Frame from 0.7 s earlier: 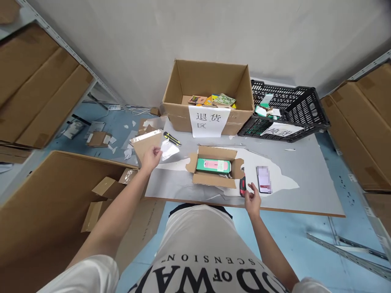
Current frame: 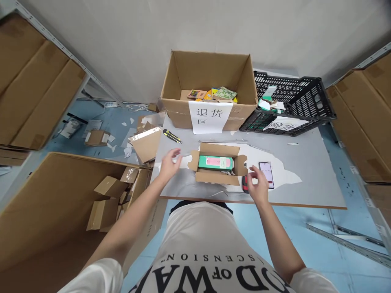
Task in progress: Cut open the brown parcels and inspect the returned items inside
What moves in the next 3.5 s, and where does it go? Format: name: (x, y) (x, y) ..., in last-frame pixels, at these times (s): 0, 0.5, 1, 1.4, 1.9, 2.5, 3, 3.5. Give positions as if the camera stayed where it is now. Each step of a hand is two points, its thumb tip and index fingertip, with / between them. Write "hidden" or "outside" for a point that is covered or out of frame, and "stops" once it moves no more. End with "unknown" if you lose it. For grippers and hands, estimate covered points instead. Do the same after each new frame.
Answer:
small brown cardboard parcel: (218, 164) (218, 164) (218, 164) (218, 164) (215, 164) (213, 140) (213, 143) (213, 143)
crumpled white paper slip: (167, 161) (164, 172) stops
green and pink product carton: (216, 163) (217, 162) (216, 164) (216, 162) (221, 158) (225, 169) (216, 175) (221, 176)
left hand: (181, 158)/(180, 151) (206, 170)/(212, 158) (203, 168)/(208, 161) (207, 173)/(208, 158) (202, 182)/(200, 172) (199, 158)/(199, 148) (200, 164)/(205, 150) (219, 179)/(223, 176)
right hand: (248, 175)/(250, 166) (228, 170)/(225, 160) (229, 171)/(225, 161) (227, 169)/(223, 153) (233, 164)/(226, 147) (237, 178)/(227, 160) (218, 183)/(211, 165) (222, 188)/(220, 167)

